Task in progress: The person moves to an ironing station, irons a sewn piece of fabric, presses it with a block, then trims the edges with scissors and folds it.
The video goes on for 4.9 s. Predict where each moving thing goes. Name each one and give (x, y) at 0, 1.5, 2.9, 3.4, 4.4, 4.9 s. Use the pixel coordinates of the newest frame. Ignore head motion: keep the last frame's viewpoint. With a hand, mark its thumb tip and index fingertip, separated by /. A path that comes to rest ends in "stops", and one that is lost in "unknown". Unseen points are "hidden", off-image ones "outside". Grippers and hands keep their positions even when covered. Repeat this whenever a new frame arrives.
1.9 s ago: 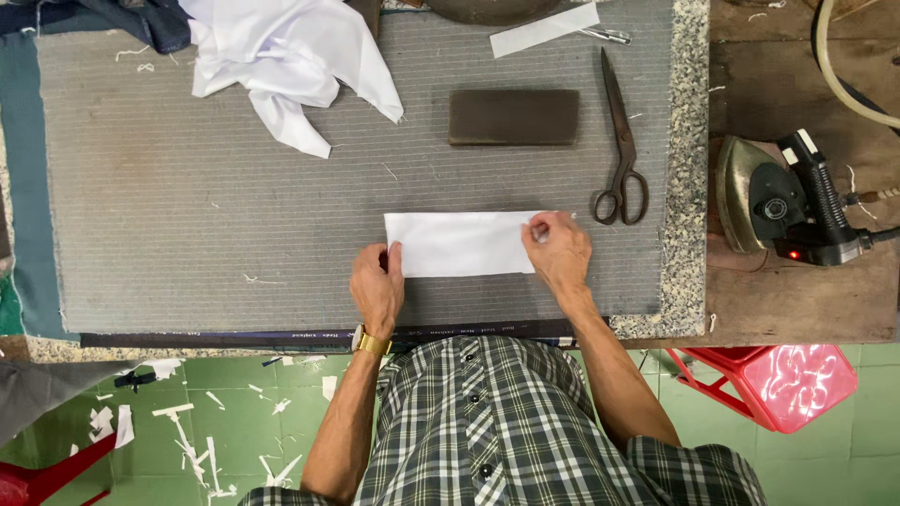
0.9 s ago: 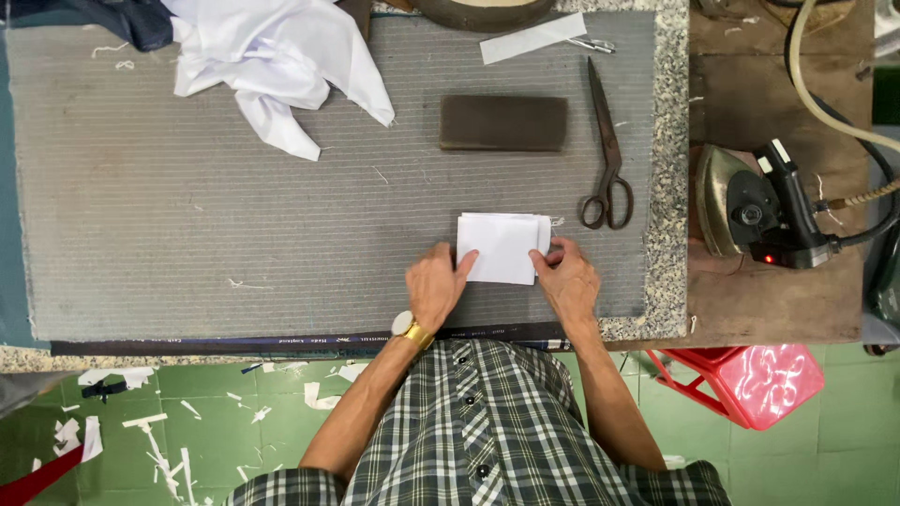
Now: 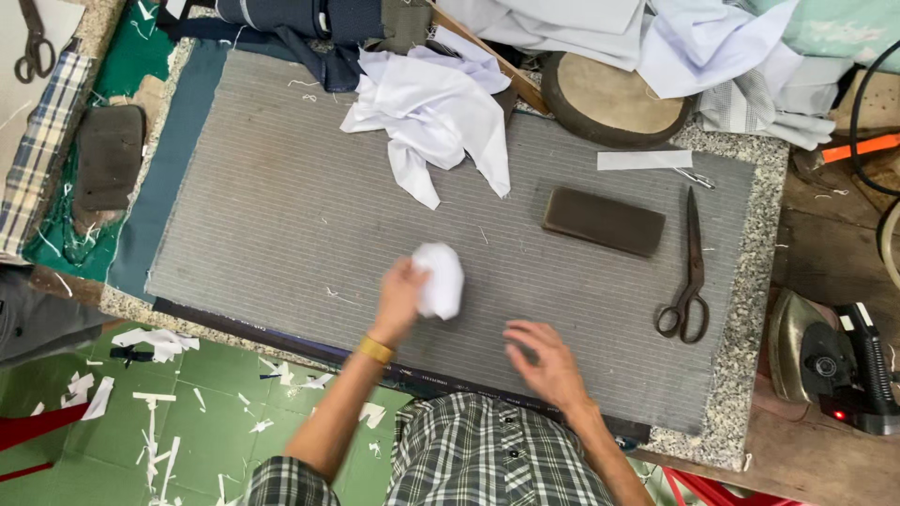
white fabric strip: (437, 280) (264, 103) stops
white fabric strip: (480, 129) (452, 245) (474, 292) (471, 293) (464, 281) (465, 318)
left hand: (428, 271)/(426, 266) (467, 273)/(465, 260) (388, 292)/(374, 270) (431, 292)/(418, 255) (384, 258)/(387, 253) (365, 318)/(372, 313)
right hand: (512, 351)/(503, 337) (490, 290)/(487, 302) (553, 320)/(571, 300) (504, 322)/(523, 286) (549, 308)/(551, 298) (538, 360)/(539, 350)

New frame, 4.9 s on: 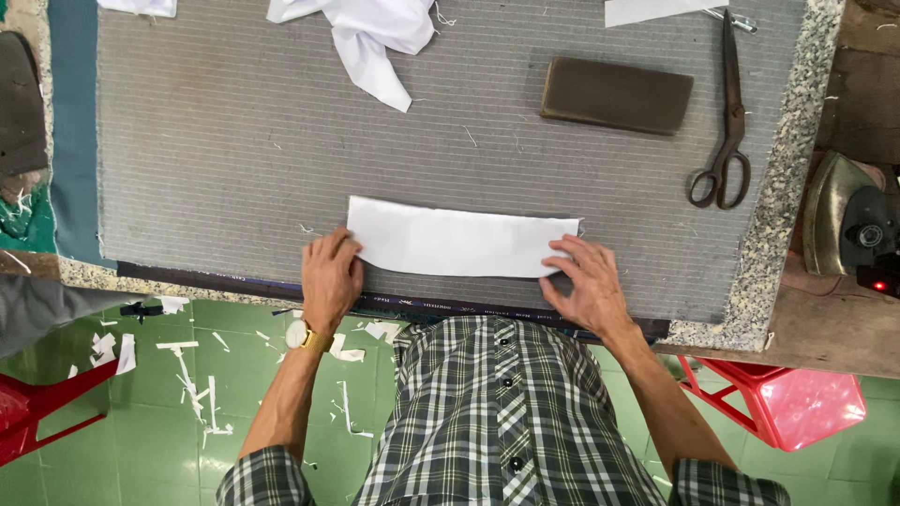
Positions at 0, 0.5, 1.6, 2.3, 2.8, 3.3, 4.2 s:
steam iron with black handle: (858, 228) (858, 228) (883, 222) (841, 292) (486, 238) (604, 254) (413, 209)
left hand: (351, 256)/(357, 249) (407, 232)/(391, 196) (464, 277)/(436, 240) (348, 318)/(310, 295) (403, 241)/(376, 201) (403, 242)/(377, 200) (376, 245)/(344, 206)
right hand: (547, 277)/(547, 265) (507, 260)/(531, 218) (874, 224)/outside (817, 266)/(837, 259) (428, 252)/(455, 232) (557, 254)/(589, 248) (362, 232)/(398, 218)

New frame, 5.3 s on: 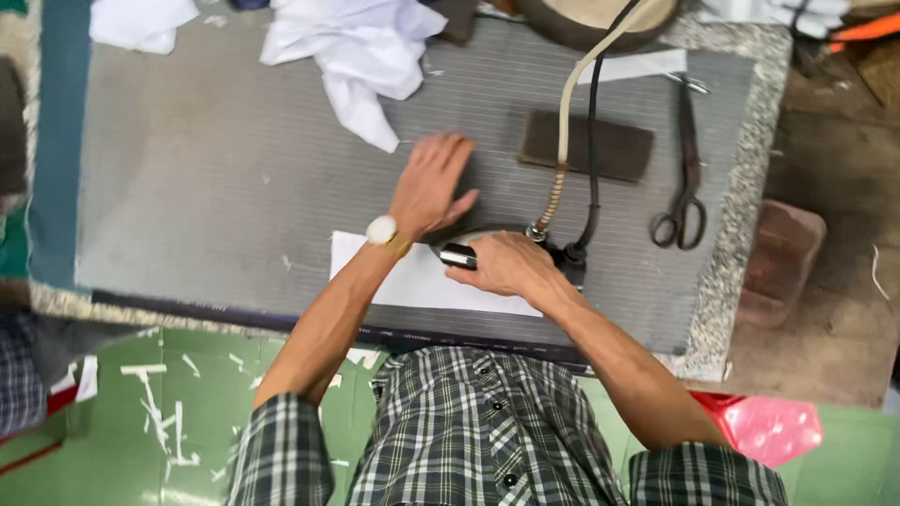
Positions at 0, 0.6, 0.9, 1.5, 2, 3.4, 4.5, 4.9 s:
steam iron with black handle: (506, 261) (552, 263) (528, 256) (418, 254) (427, 266) (549, 263) (636, 298) (744, 351)
dark rectangular pressing block: (586, 146) (494, 175) (366, 254) (295, 240) (295, 240) (288, 242) (472, 250) (502, 253)
left hand: (477, 192)/(470, 141) (483, 221)/(472, 157) (350, 284)/(349, 224) (362, 308)/(357, 285) (601, 283)/(559, 254) (322, 294)/(298, 254) (451, 280)/(474, 223) (483, 283)/(507, 229)
right hand: (446, 268)/(476, 270) (498, 275)/(524, 277) (476, 278)/(507, 275) (363, 289)/(391, 266) (370, 283)/(387, 232) (492, 284)/(515, 271) (583, 293)/(606, 304) (702, 318)/(726, 340)

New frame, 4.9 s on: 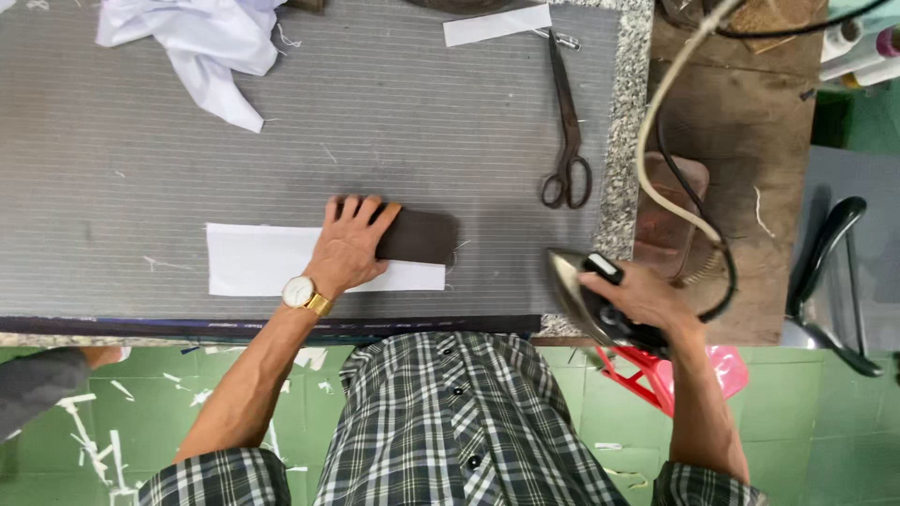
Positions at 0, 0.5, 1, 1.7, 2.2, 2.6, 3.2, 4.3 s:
white fabric strip: (295, 259) (295, 259) (295, 259) (333, 262) (309, 236) (295, 237) (309, 259) (270, 269)
steam iron with black handle: (619, 302) (713, 222) (676, 209) stops
dark rectangular pressing block: (398, 235) (400, 231) (391, 151) stops
left hand: (381, 267)/(395, 209) (380, 247)/(395, 209) (193, 244)/(187, 227) (225, 240)/(225, 223) (190, 231)/(187, 221) (186, 284)/(181, 280) (208, 286)/(189, 285) (126, 290)/(92, 289)
right hand: (582, 275)/(607, 294) (709, 170)/(706, 197) unknown

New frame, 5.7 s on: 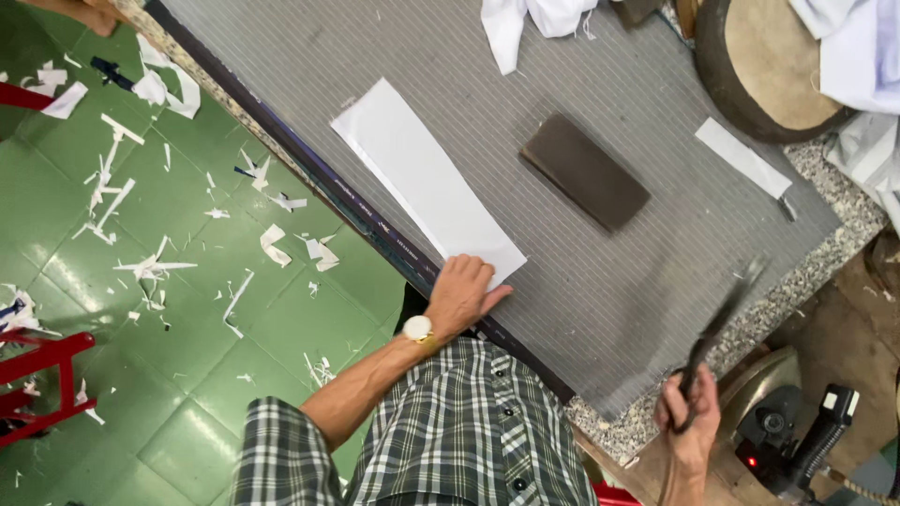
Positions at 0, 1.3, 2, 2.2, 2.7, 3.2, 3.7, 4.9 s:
white fabric strip: (425, 186) (420, 184) (416, 184) (417, 184) (415, 184) (415, 184) (414, 186) (432, 203)
large dark tailor's scissors: (700, 349) (498, 238) (489, 229) (481, 217) (471, 204) (456, 185) (435, 164) (660, 282)
left hand: (509, 291)/(485, 278) (497, 272)/(489, 272) (494, 274)/(487, 273) (494, 273)/(486, 272) (493, 272)/(485, 270) (492, 273)/(484, 270) (489, 273)/(482, 272) (444, 104)/(433, 105)
right hand: (673, 386)/(691, 359) (512, 276)/(521, 254) (498, 263)/(510, 248) (489, 251)/(502, 235) (482, 239)/(491, 230) (468, 223)/(474, 218) (445, 203)/(455, 208) (639, 314)/(660, 303)

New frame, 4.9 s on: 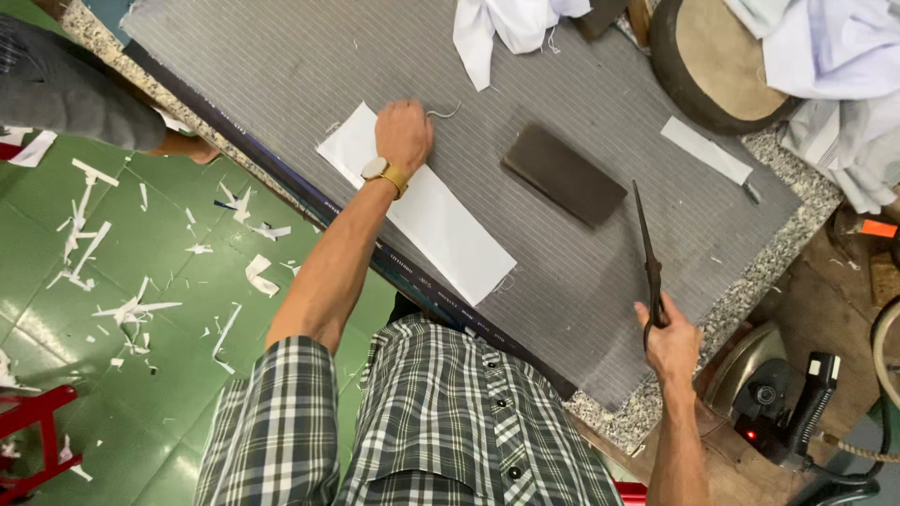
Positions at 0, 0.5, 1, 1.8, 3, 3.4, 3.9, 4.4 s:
white fabric strip: hidden outside outside outside (501, 232) (513, 225) (528, 238) (526, 235)
white fabric strip: (426, 214) (426, 214) (426, 214) (469, 198) (526, 164) stops
large dark tailor's scissors: (652, 274) (676, 231) stops
left hand: (430, 122)/(419, 124) (303, 359)/(285, 370) (331, 119)/(318, 116) outside (459, 209)/(458, 219) (473, 208)/(475, 226) (453, 186)/(458, 202) (459, 201)/(455, 204)
right hand: (636, 307)/(654, 295) (658, 265)/(683, 248) (585, 284)/(593, 288) (560, 275)/(574, 274) (570, 267)/(568, 261) (471, 225)/(486, 218) (580, 279)/(587, 275) (480, 229)/(504, 215)

